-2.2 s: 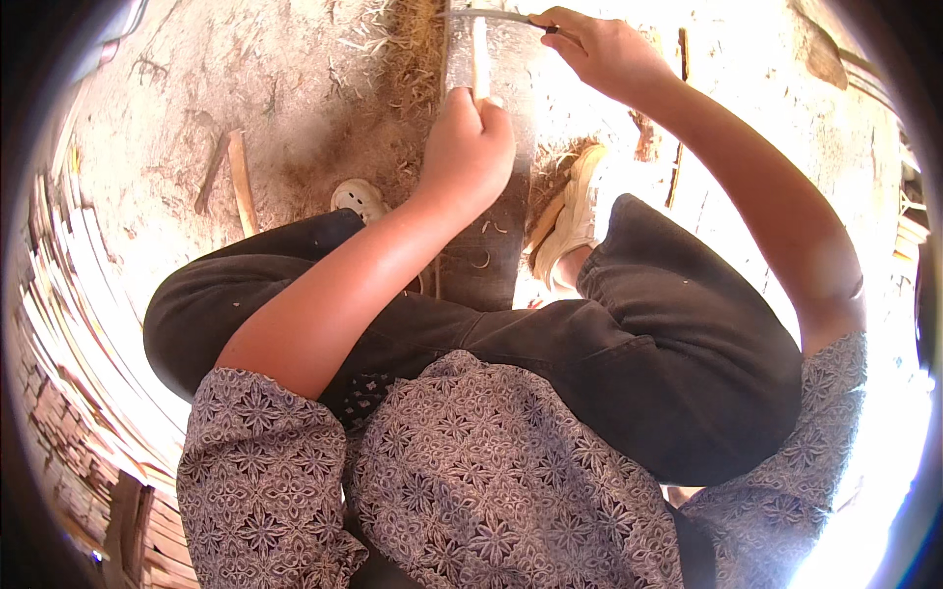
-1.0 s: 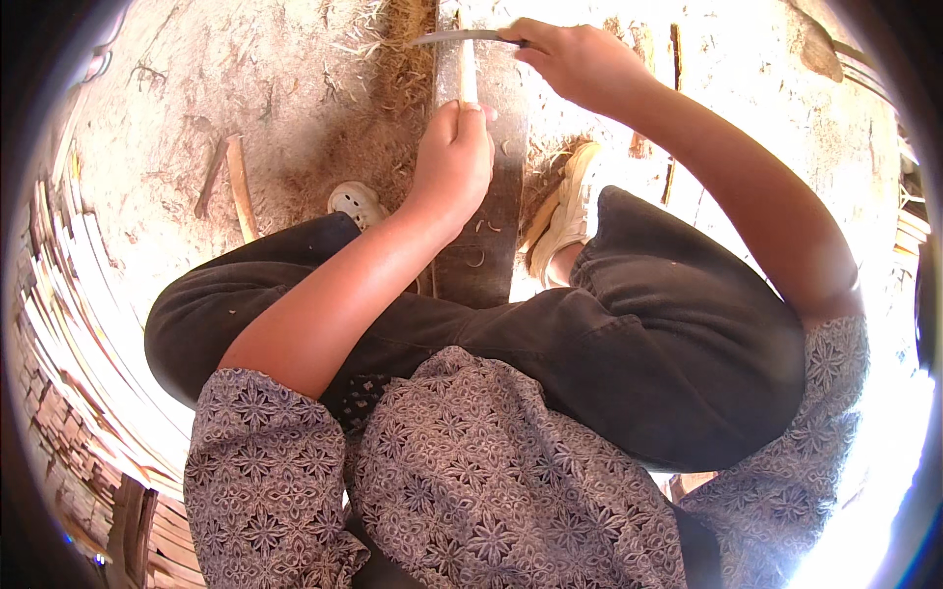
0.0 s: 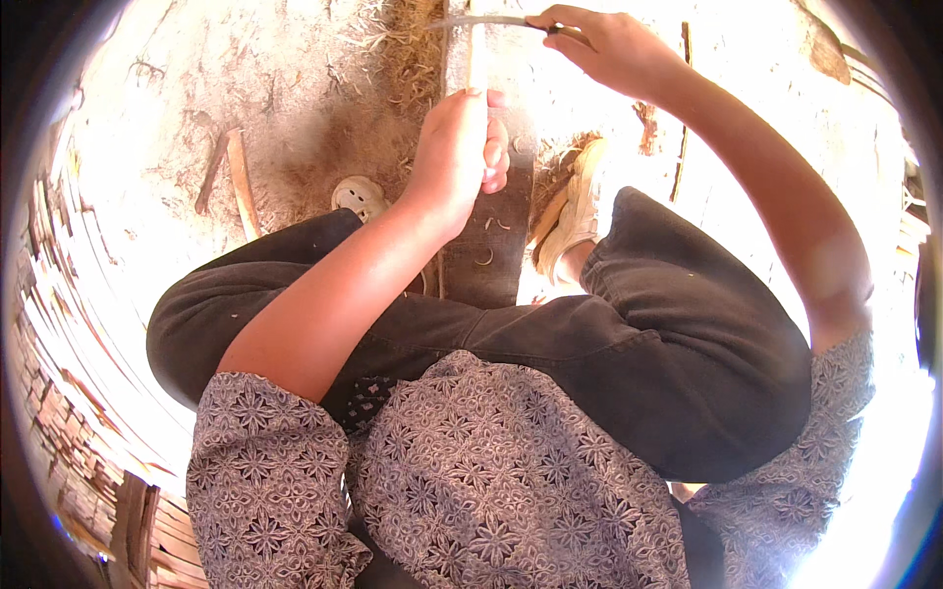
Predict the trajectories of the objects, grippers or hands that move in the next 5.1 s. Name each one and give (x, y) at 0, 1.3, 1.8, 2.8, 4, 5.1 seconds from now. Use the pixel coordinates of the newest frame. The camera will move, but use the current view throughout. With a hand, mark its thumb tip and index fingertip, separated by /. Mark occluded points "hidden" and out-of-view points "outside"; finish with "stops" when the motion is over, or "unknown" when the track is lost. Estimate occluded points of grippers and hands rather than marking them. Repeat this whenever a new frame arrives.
curved knife with wooden handle: (516, 21) (536, 45) (555, 58) outside (523, 16) (561, 49)
pale bamboo stick: (477, 77) (483, 77) (483, 64) (494, 53) (484, 60) (484, 59)
left hand: (482, 94)/(506, 101) (492, 97)/(505, 105) (497, 77)/(509, 82) (503, 72)/(519, 80) (493, 75)/(509, 86) (484, 72)/(507, 82)
right hand: (553, 43)/(546, 30) (567, 66)/(557, 43) (603, 84)/(579, 67) (544, 17)/(536, 11) (556, 34)/(554, 29) (594, 77)/(578, 56)

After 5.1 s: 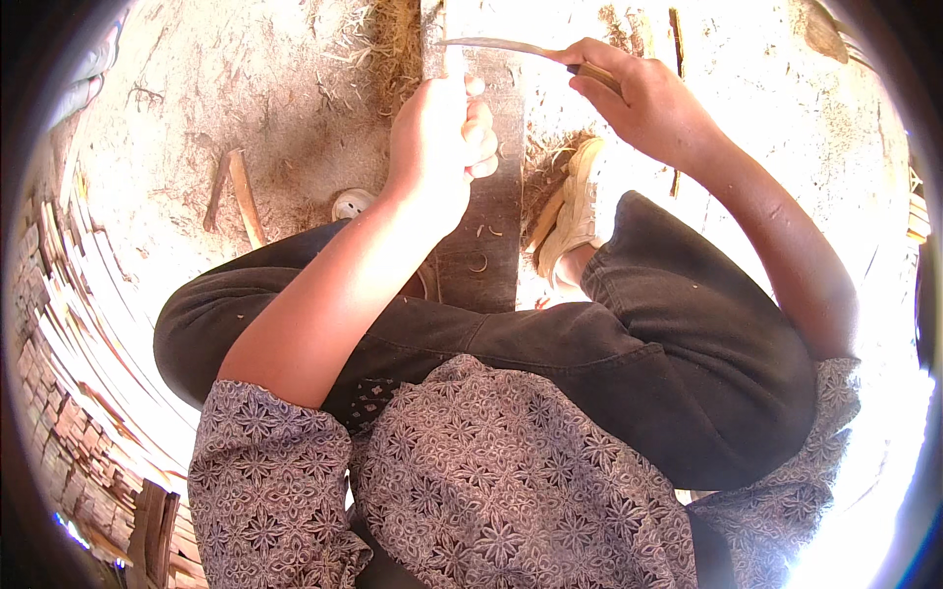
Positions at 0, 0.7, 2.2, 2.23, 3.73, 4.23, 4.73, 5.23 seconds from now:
curved knife with wooden handle: (536, 50) (521, 45) (488, 12) (473, 12) (491, 12) (493, 4) outside (525, 67)
left hand: (456, 83)/(481, 90) (448, 79)/(475, 85) (484, 85)/(495, 97) (484, 85)/(495, 98) (478, 86)/(484, 105) (473, 78)/(487, 93) (487, 83)/(497, 102) (481, 91)/(480, 109)
right hand: (572, 76)/(556, 55) (562, 64)/(547, 48) (516, 33)/(508, 23) (502, 31)/(498, 23) (524, 33)/(516, 16) (526, 17)/(530, 11) (546, 18)/(533, 1) (571, 91)/(556, 71)

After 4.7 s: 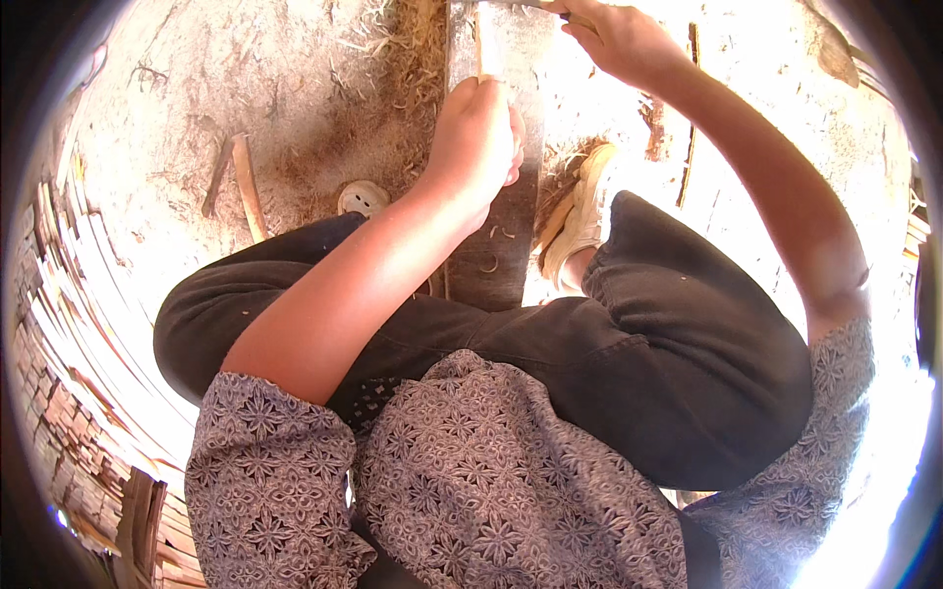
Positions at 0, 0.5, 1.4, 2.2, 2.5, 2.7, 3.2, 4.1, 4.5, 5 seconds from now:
curved knife with wooden handle: (530, 3) (544, 72) (526, 0) (536, 13) (545, 63) (494, 12) (533, 36) outside (516, 47) (532, 72)
pale bamboo stick: (488, 65) (479, 78) (481, 68) (481, 61) (477, 74) (477, 69) (476, 68) (478, 61) (467, 71) (473, 71)
left hand: (509, 87)/(517, 107) (499, 94)/(497, 112) (507, 84)/(498, 105) (493, 85)/(495, 109) (494, 83)/(499, 94) (491, 88)/(498, 98) (489, 84)/(498, 91) (500, 81)/(497, 94) (491, 87)/(489, 100) (495, 83)/(489, 93)
right hand: (565, 24)/(551, 6) (589, 100)/(574, 78) (563, 20)/(557, 8) (573, 39)/(566, 22) (585, 96)/(569, 69) (534, 28)/(532, 21) (569, 67)/(557, 45) (532, 17)/(536, 9) (556, 81)/(544, 61) (576, 105)/(563, 85)

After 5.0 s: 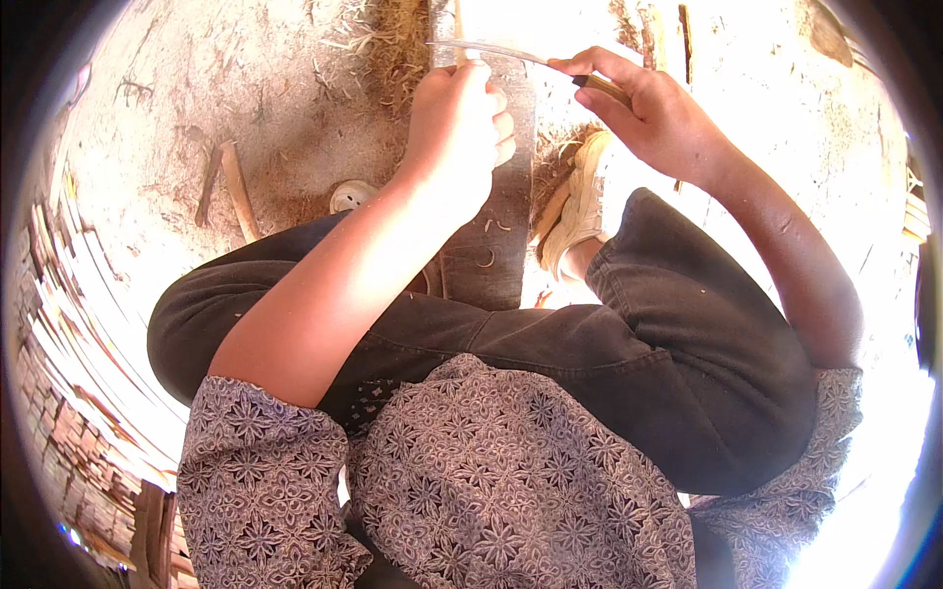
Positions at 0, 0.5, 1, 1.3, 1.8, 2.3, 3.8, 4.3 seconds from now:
curved knife with wooden handle: (533, 59) (471, 39) (499, 31) (499, 25) outside (487, 12) outside outside
right hand: (580, 92)/(566, 72) (525, 64)/(509, 43) (546, 63)/(531, 42) (543, 53)/(523, 32) (534, 1)/outside (533, 38)/(528, 23) (545, 18)/(532, 3) outside

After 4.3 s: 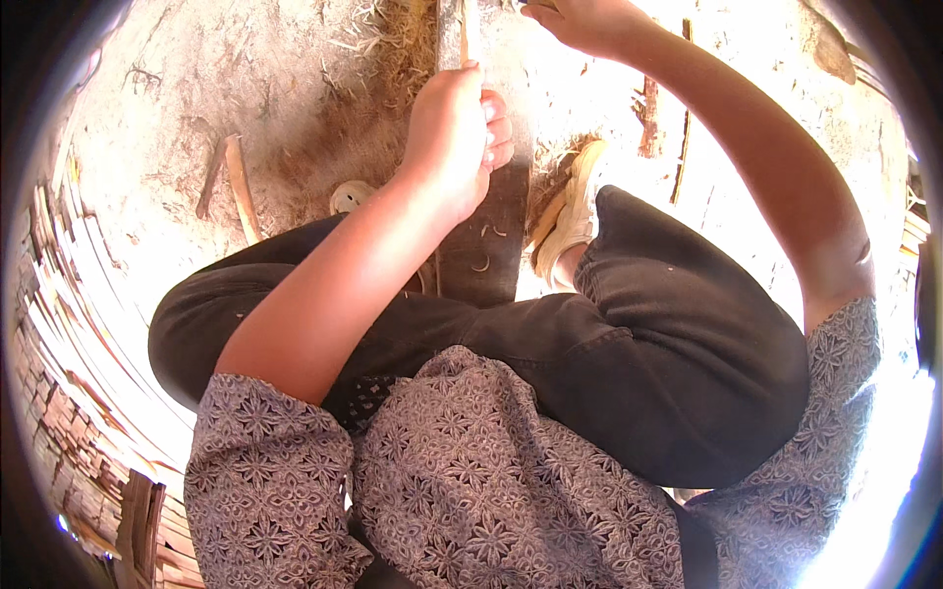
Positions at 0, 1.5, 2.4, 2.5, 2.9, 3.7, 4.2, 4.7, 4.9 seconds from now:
curved knife with wooden handle: (533, 3) (533, 48) (504, 11) outside (530, 64) (525, 30) (544, 51) (525, 41) (550, 61)
right hand: (527, 7)/(528, 2) (576, 68)/(559, 47) (533, 31)/(543, 24) outside (570, 91)/(552, 68) (563, 55)/(556, 43) (581, 72)/(569, 57) (563, 70)/(553, 53) (585, 88)/(574, 66)

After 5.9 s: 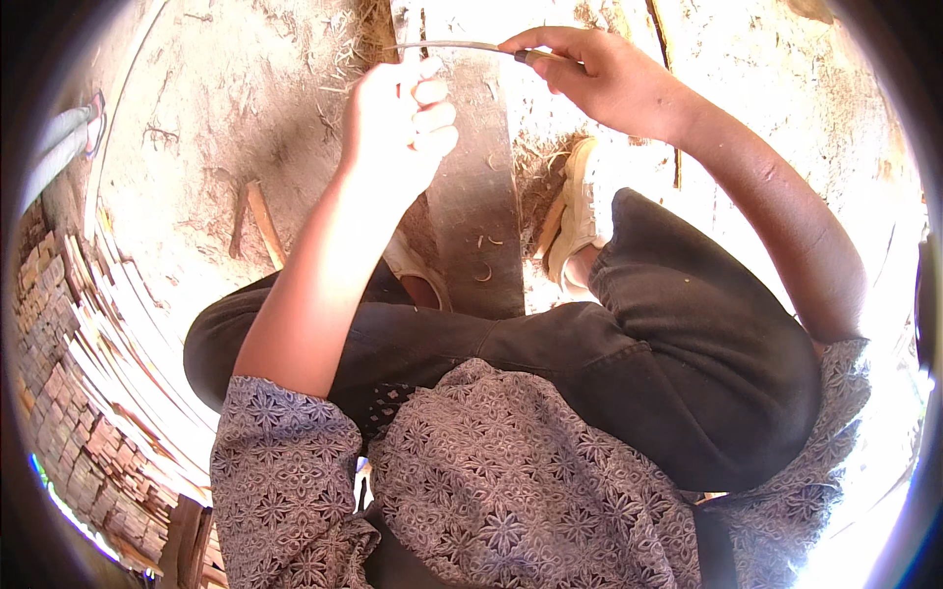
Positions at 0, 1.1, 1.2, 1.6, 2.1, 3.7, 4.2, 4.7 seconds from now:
curved knife with wooden handle: (489, 47) (491, 54) (490, 52) (459, 26) (452, 22) (490, 47) (509, 53) (463, 21)
pale bamboo stick: (413, 56) (423, 68) (422, 64) (428, 64) (442, 70) (427, 77) (414, 61) (427, 68)
left hand: (413, 71)/(423, 71) (459, 102)/(435, 99) (463, 99)/(439, 95) (468, 96)/(449, 95) (485, 96)/(463, 96) (475, 95)/(463, 91) (470, 113)/(458, 106) (460, 98)/(446, 92)
right hand: (536, 61)/(509, 46) (533, 76)/(518, 57) (532, 73)/(515, 57) (485, 44)/(482, 36) (487, 39)/(475, 25) (514, 58)/(507, 45) (547, 64)/(540, 55) (493, 34)/(492, 24)

